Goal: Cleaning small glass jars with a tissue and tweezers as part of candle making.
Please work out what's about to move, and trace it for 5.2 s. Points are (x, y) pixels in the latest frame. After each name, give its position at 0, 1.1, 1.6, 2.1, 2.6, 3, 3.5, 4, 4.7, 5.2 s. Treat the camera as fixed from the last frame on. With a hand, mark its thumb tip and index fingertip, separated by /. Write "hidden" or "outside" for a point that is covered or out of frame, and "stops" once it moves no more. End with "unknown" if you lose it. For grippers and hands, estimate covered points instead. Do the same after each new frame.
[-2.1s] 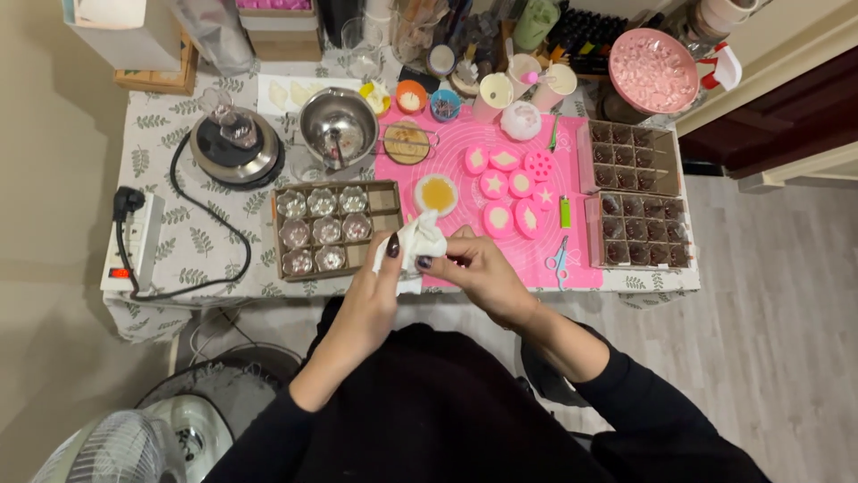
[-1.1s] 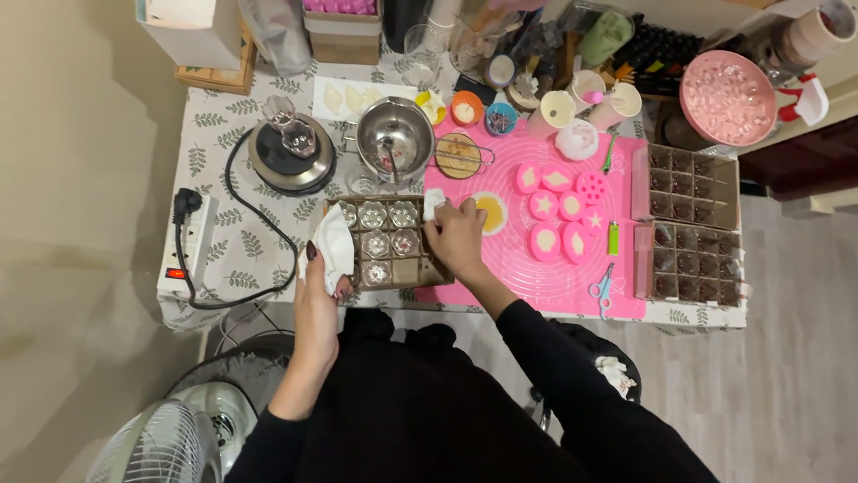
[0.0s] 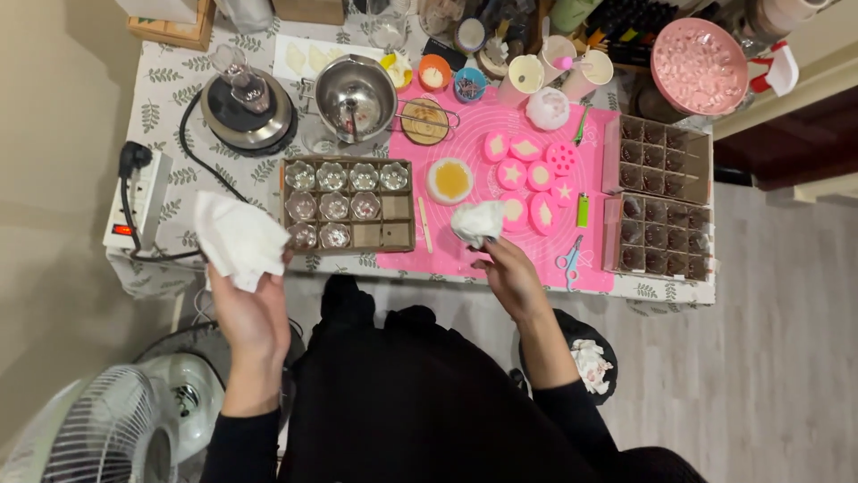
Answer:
white tissue sheet: (241, 239) (168, 169) (56, 142) (45, 132) (55, 141) (51, 145) (61, 144) (59, 129) (57, 137) (52, 130)
cardboard divider box: (347, 205) (347, 205) (347, 205) (367, 210) (374, 213) (371, 213) (369, 209) (342, 205) stops
left hand: (211, 255)/(228, 220) (171, 185)/(196, 180) (45, 144)/(59, 128) (32, 132)/(48, 116) (36, 142)/(58, 127) (33, 143)/(61, 128) (47, 146)/(68, 129) (43, 129)/(68, 114) (40, 139)/(69, 124) (32, 131)/(65, 118)
right hand: (490, 242)/(474, 236) (200, 183)/(204, 181) (263, 136)/(274, 80) (253, 185)/(303, 178) (266, 182)/(309, 168) (264, 180)/(305, 168) (263, 176)/(304, 165) (364, 218)/(371, 209) (370, 221)/(376, 221) (368, 224)/(379, 222)

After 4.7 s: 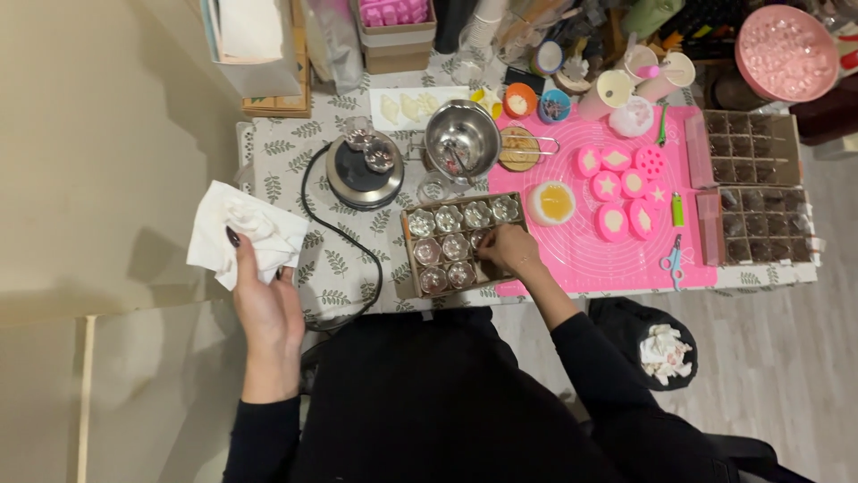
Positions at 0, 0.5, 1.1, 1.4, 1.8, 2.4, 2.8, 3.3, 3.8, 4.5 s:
white tissue sheet: (245, 235) (242, 229) (227, 241) (209, 261) (206, 250) (234, 243) (287, 218) (260, 250) (245, 259) (252, 250)
small glass jar: (481, 243) (485, 246) (382, 195) (349, 168) stops
left hand: (241, 241)/(246, 218) (235, 236)/(243, 214) (216, 250)/(226, 229) (200, 269)/(210, 244) (197, 259)/(208, 235) (231, 248)/(228, 225) (289, 227)/(285, 205) (264, 256)/(266, 238) (246, 265)/(249, 248) (254, 254)/(258, 239)
right hand: (481, 253)/(484, 251) (480, 256)/(488, 252) (396, 213)/(397, 204) (365, 185)/(357, 170) (369, 180)/(362, 172) (456, 208)/(458, 197) (428, 260)/(430, 253) (389, 170)/(390, 160) (385, 176)/(384, 166) (399, 177)/(391, 158)

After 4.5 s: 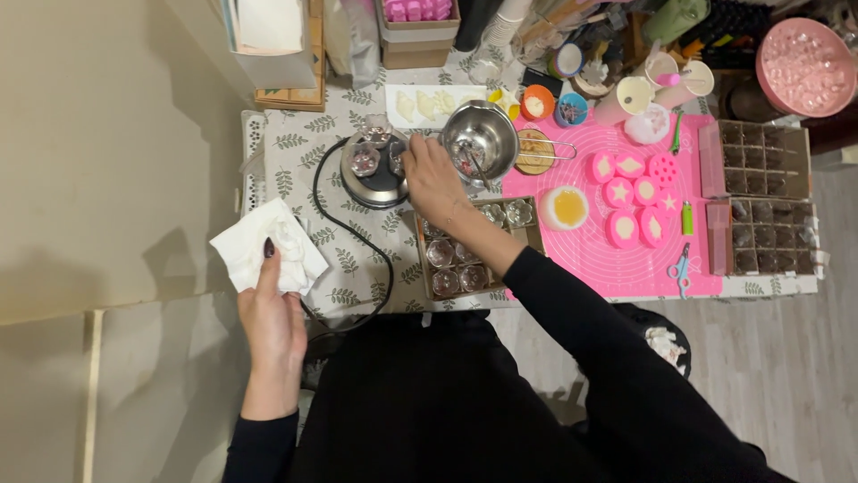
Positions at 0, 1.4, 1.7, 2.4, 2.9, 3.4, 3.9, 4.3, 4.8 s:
white tissue sheet: (268, 247) (299, 230) (265, 252) (249, 262) (262, 256) (337, 214) (328, 229) (293, 246) (297, 237)
small glass jar: (401, 158) (528, 242) stops
small glass jar: (377, 131) (377, 131) (372, 128) (380, 139) (431, 136) (532, 266) stops
left hand: (272, 251)/(274, 235) (304, 236)/(298, 216) (269, 257)/(264, 238) (251, 266)/(252, 252) (264, 258)/(260, 241) (341, 218)/(338, 201) (334, 236)/(330, 215) (298, 248)/(293, 228) (302, 243)/(297, 223)
right hand: (417, 175)/(410, 155) (460, 198)/(464, 183) (390, 141)/(389, 131) (375, 121)/(375, 120) (436, 125)/(440, 121) (538, 254)/(543, 247) (546, 250)/(550, 247) (481, 261)/(480, 254) (444, 255)/(449, 251)

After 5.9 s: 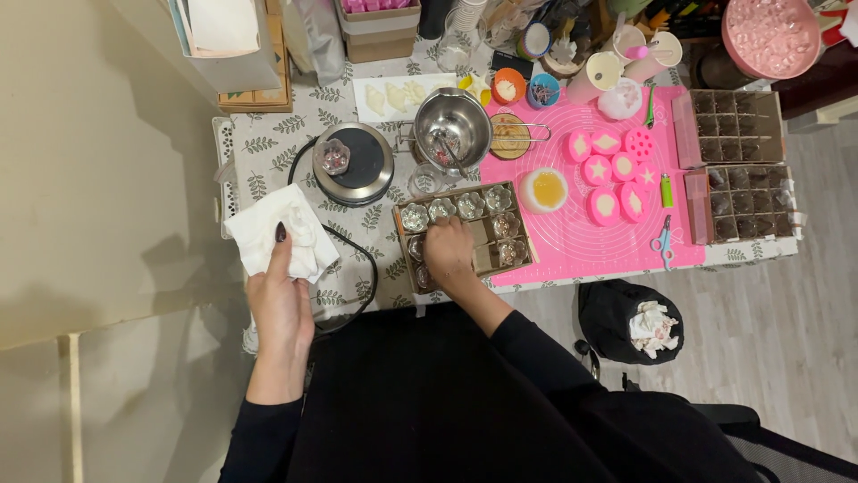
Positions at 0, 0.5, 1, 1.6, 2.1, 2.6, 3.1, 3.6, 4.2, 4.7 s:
white tissue sheet: (282, 235) (264, 234) (248, 254) (261, 254) (292, 237) (299, 246) (285, 245) (272, 256) (287, 252) (388, 253)
small glass jar: (420, 247) (416, 203) (360, 130) (354, 135) stops
small glass jar: (458, 270) (458, 270) (458, 270) (458, 270) (458, 270) (457, 266) (455, 259) (374, 166) stops
left hand: (282, 237)/(281, 223) (267, 236)/(264, 220) (250, 258)/(254, 244) (262, 256)/(267, 243) (294, 243)/(288, 223) (300, 249)/(302, 234) (288, 248)/(291, 232) (275, 262)/(275, 246) (281, 254)/(293, 242) (387, 247)/(384, 243)
right hand: (435, 239)/(437, 242) (422, 190)/(432, 192) (362, 117)/(373, 112) (418, 142)/(419, 138) (474, 251)/(474, 248) (467, 255)/(469, 257) (465, 245)/(472, 243) (386, 155)/(396, 154) (387, 197)/(392, 186) (421, 238)/(414, 240)

